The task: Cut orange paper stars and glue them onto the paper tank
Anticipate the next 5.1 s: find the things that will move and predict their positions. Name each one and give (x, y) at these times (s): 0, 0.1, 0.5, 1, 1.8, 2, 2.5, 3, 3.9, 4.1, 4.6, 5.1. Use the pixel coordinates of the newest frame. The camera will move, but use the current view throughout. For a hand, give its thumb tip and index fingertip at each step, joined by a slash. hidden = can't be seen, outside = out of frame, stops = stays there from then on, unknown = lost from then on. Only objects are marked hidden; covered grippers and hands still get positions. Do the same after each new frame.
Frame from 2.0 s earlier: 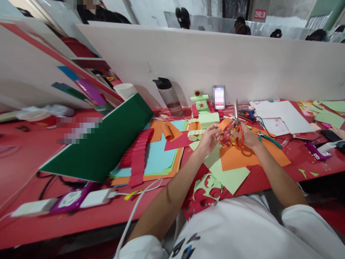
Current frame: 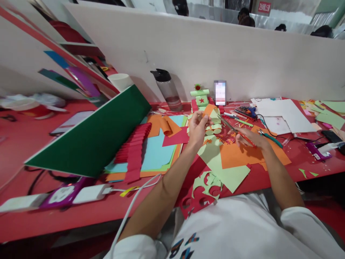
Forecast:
small orange paper strip: (209, 110) (210, 111) (218, 114) (215, 121) (215, 121) (215, 121) (216, 120) (217, 118) stops
left hand: (210, 115)/(204, 116) (212, 115)/(206, 114) (219, 119)/(215, 113) (220, 122)/(214, 116) (220, 122)/(214, 117) (220, 121)/(214, 116) (220, 120)/(213, 114) (220, 120)/(213, 117) (220, 120)/(215, 127) stops

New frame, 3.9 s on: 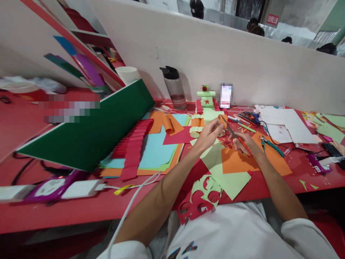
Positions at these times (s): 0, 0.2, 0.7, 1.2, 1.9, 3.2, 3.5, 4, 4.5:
orange-handled scissors: (233, 135) (233, 134) (233, 136) (233, 135) (234, 135) (235, 135) (235, 135) (235, 136) (244, 130)
small orange paper strip: (223, 119) (223, 119) (223, 120) (224, 121) (227, 121) (228, 122) (225, 126) (224, 129) (228, 133)
left hand: (226, 124)/(220, 130) (225, 123)/(221, 131) (225, 122)/(220, 131) (225, 124)/(221, 132) (226, 124)/(220, 130) (225, 125)/(219, 131) (226, 125)/(220, 132) (228, 128)/(222, 133) (231, 131)/(224, 135)
right hand: (231, 140)/(230, 142) (230, 140)/(231, 142) (231, 139)/(229, 142) (229, 140)/(229, 142) (230, 140)/(232, 143) (230, 143)/(234, 144) (231, 143)/(235, 143) (232, 142)/(234, 143) (237, 133)/(240, 134)

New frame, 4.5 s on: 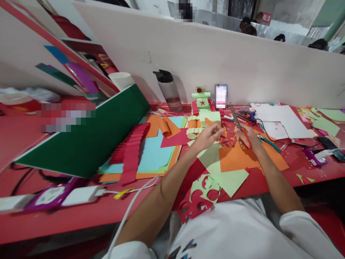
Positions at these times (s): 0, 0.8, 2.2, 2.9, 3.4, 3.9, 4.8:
orange-handled scissors: (239, 128) (250, 124) (244, 126) (237, 127) (228, 133) stops
small orange paper strip: (224, 132) (217, 128) (229, 131) (221, 124) (213, 118) (208, 116) (215, 121)
left hand: (227, 130)/(220, 134) (216, 131)/(214, 126) (232, 134)/(225, 137) (224, 125)/(219, 131) (214, 118)/(209, 125) (210, 117)/(207, 123) (218, 122)/(212, 128)
right hand: (233, 131)/(236, 133) (238, 126)/(244, 123) (232, 128)/(237, 126) (228, 132)/(232, 129) (221, 140)/(225, 139) stops

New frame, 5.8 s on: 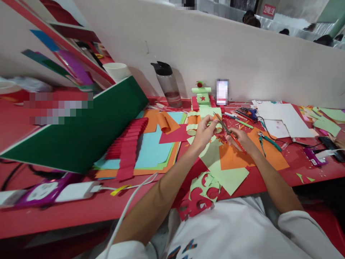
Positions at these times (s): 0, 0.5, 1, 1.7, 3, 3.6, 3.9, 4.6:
orange-handled scissors: (227, 132) (228, 132) (228, 131) (229, 131) (239, 126) stops
small orange paper strip: (216, 117) (216, 117) (216, 117) (216, 118) (225, 126) (227, 130) (228, 129) (227, 126)
left hand: (219, 120)/(214, 125) (219, 119)/(213, 125) (219, 119)/(213, 124) (221, 118)/(214, 124) (228, 128)/(223, 132) (229, 131)/(224, 134) (230, 129)/(225, 132) (228, 127)/(223, 131)
right hand: (222, 137)/(227, 138) (222, 137)/(228, 139) (222, 137)/(228, 139) (225, 135)/(228, 139) (229, 130)/(233, 127) (229, 131)/(235, 126) (228, 132)/(233, 127) (229, 129)/(234, 126)

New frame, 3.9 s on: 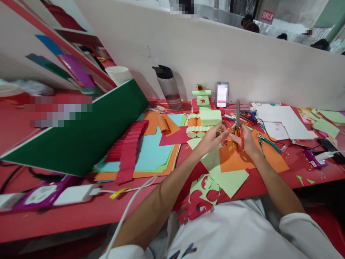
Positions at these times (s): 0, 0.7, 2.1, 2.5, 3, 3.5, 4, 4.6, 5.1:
orange-handled scissors: (238, 128) (239, 128) (228, 132) stops
small orange paper strip: (227, 131) (227, 128) (218, 122) stops
left hand: (230, 131)/(225, 134) (228, 129)/(223, 133) (220, 124)/(215, 128) (220, 123)/(214, 128) stops
right hand: (228, 135)/(233, 129) (229, 132)/(234, 128) (226, 136)/(225, 140) (226, 136)/(225, 140) (225, 137)/(227, 140) stops

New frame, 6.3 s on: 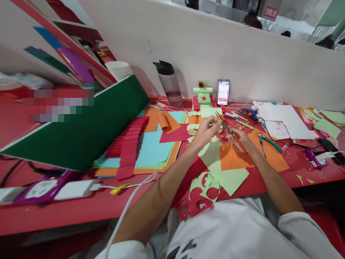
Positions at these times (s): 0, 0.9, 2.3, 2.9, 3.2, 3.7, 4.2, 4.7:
orange-handled scissors: (229, 131) (229, 132) (229, 132) (229, 132) (229, 132) (229, 132) (230, 132) (241, 126)
small orange paper strip: (219, 120) (220, 123) (219, 121) (219, 121) (219, 121) (219, 121) (221, 122) (225, 129)
left hand: (224, 121)/(216, 126) (223, 122)/(220, 130) (224, 121)/(220, 130) (224, 121)/(221, 129) (224, 120)/(220, 129) (224, 121)/(220, 129) (225, 123)/(221, 131) (230, 130)/(224, 137)
right hand: (224, 136)/(229, 139) (226, 135)/(229, 139) (228, 135)/(228, 139) (227, 136)/(228, 139) (227, 136)/(229, 140) (223, 138)/(230, 140) (224, 138)/(229, 140) (232, 129)/(235, 129)

